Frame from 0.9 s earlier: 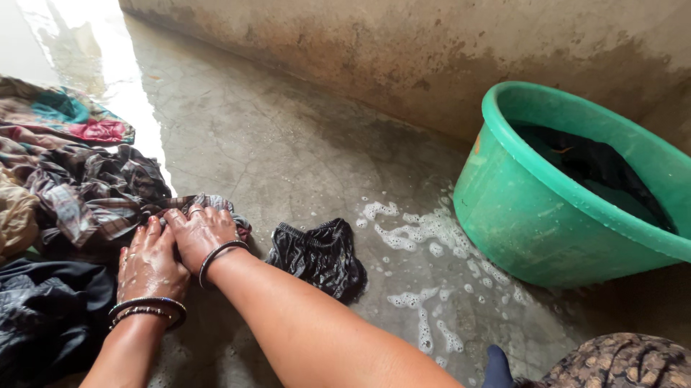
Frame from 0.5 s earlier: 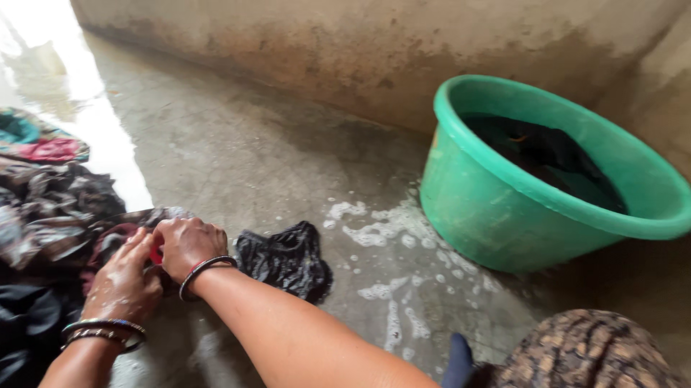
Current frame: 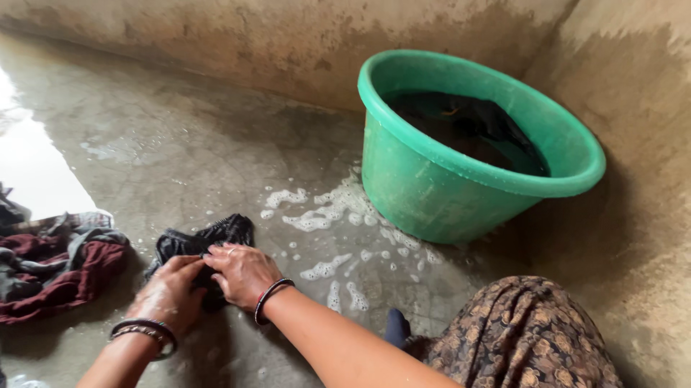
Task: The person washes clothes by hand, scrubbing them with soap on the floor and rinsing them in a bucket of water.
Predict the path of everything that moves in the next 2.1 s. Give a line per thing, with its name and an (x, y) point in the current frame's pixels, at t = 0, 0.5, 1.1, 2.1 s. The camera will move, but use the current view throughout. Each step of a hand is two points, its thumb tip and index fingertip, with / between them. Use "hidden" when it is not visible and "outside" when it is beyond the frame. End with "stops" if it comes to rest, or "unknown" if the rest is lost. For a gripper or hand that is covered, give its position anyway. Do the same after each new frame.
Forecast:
black underwear: (205, 253) (202, 268) (220, 279) (227, 283)
pink soap bar: (155, 262) (233, 255) hidden hidden
left hand: (204, 289)/(204, 261) (211, 316)/(180, 269) (240, 321)/(189, 262) (249, 328)/(192, 258)
right hand: (216, 274)/(206, 257) (235, 266)/(224, 250) (251, 267)/(236, 263) (238, 250)/(241, 252)

